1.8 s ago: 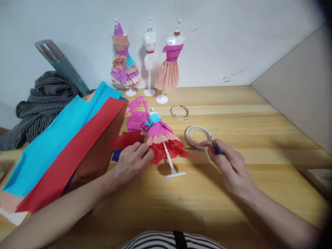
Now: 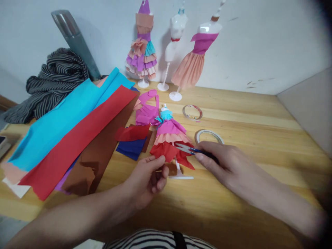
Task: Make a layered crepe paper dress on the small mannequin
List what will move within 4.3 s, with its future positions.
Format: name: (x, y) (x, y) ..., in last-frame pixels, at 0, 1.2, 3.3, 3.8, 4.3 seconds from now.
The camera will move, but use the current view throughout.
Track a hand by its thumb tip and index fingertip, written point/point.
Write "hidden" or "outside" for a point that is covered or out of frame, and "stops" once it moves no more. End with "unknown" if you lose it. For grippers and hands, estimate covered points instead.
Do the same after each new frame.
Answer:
blue thread snips: (193, 150) (209, 166) (183, 150) stops
pleated red crepe paper piece: (169, 152) (190, 136) (183, 135) stops
small mannequin in blue, magenta and peach dress: (170, 128) (167, 107) (169, 128) stops
left hand: (170, 155)/(164, 170) (179, 133)/(185, 132) (180, 125)/(179, 128) stops
right hand: (193, 154)/(192, 158) (206, 159)/(201, 164) (181, 146)/(182, 158) (187, 149)/(182, 158) (186, 144)/(182, 154)

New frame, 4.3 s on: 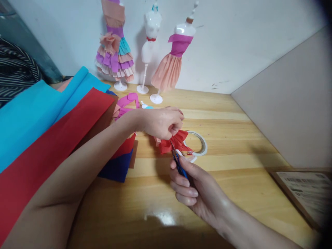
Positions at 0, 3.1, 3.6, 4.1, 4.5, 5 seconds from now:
blue thread snips: (178, 164) (182, 161) (180, 160) (181, 167) (204, 185) (179, 133)
pleated red crepe paper piece: (174, 143) (170, 142) (171, 144) (169, 144) (172, 147) (172, 151)
small mannequin in blue, magenta and peach dress: (156, 137) (154, 134) (154, 137) (152, 136) (154, 127) (154, 127)
left hand: (167, 132)/(167, 137) (175, 130)/(177, 135) (173, 135)/(173, 140) (177, 131)/(174, 136) (190, 119)/(187, 128) unknown
right hand: (179, 157)/(174, 167) (177, 154)/(178, 165) (174, 152)/(176, 163) (171, 154)/(173, 164) (188, 193)/(196, 192) (176, 137)/(172, 138)

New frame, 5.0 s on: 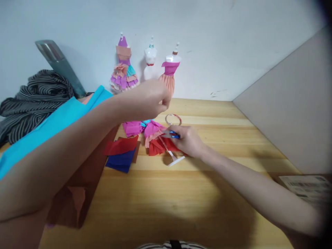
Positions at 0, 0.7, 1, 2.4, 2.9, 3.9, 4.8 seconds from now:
blue thread snips: (173, 134) (178, 125) (180, 124) (168, 150) (181, 129) (181, 132) (166, 143)
pleated red crepe paper piece: (163, 145) (165, 141) (164, 139) (158, 146) (160, 144) (162, 143) (156, 145)
right hand: (171, 137)/(168, 138) (173, 132)/(172, 131) (172, 130)/(169, 127) (166, 154)/(163, 159) (175, 138)/(173, 139) (174, 140)/(174, 141) (165, 149)/(171, 154)

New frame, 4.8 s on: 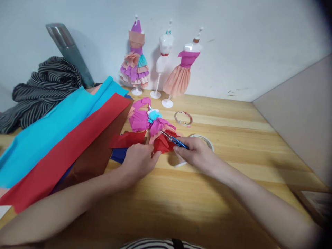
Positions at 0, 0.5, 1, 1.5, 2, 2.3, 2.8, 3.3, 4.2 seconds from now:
blue thread snips: (175, 141) (183, 138) (186, 127) (181, 133) (178, 135) (173, 139) (190, 147) (175, 187) (176, 189)
left hand: (156, 151)/(150, 155) (153, 145)/(152, 151) (155, 149)/(155, 152) (156, 149)/(155, 151) (152, 152)/(157, 147) (152, 154)/(152, 157) (153, 150)/(152, 153) (154, 153)/(148, 153) (156, 141)/(150, 145)
right hand: (174, 148)/(180, 154) (177, 146)/(177, 148) (179, 137)/(172, 134) (175, 142)/(168, 138) (172, 143)/(167, 139) (169, 148)/(163, 145) (183, 156)/(178, 159) (182, 196)/(174, 179) (175, 155)/(165, 153)

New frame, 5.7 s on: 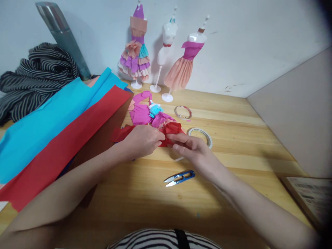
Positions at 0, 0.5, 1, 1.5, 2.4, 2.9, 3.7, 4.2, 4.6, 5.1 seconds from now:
pleated red crepe paper piece: (171, 133) (168, 134) (167, 130) (170, 134) (169, 132) (167, 133) (168, 130) (169, 132) (165, 134) (161, 138)
left hand: (160, 140)/(157, 145) (153, 128)/(149, 132) (154, 128)/(151, 132) (152, 128)/(151, 132) (153, 129)/(151, 134) (152, 128)/(149, 134) (158, 136)/(154, 130) (151, 132)/(152, 133) (150, 131)/(151, 132) (149, 131)/(150, 133)
right hand: (171, 146)/(164, 139) (174, 145)/(164, 138) (164, 145)/(156, 133) (158, 148)/(153, 130) (156, 143)/(150, 131) (155, 142)/(151, 127) (153, 143)/(149, 127) (153, 145)/(148, 129) (157, 146)/(153, 129) (162, 148)/(157, 133)

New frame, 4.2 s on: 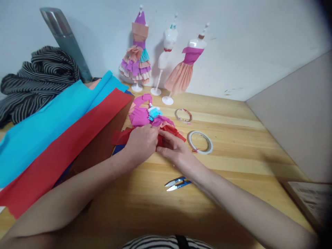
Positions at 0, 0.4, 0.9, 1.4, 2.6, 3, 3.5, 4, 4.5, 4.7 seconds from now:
pleated red crepe paper piece: (170, 136) (166, 138) (162, 141) stops
left hand: (152, 135)/(153, 136) (151, 134)/(152, 135) (149, 134)/(151, 136) (157, 140)/(155, 132) (154, 130)/(153, 135) (154, 130)/(153, 133) (153, 130)/(152, 133) (155, 132)/(153, 137) (152, 129)/(151, 134) (151, 129)/(151, 134)
right hand: (155, 149)/(149, 132) (158, 149)/(154, 132) (163, 152)/(158, 136) (163, 149)/(159, 136) (162, 151)/(158, 141) (164, 154)/(158, 136) (163, 151)/(157, 135) (163, 151)/(156, 137) (163, 150)/(157, 139) (164, 151)/(157, 140)

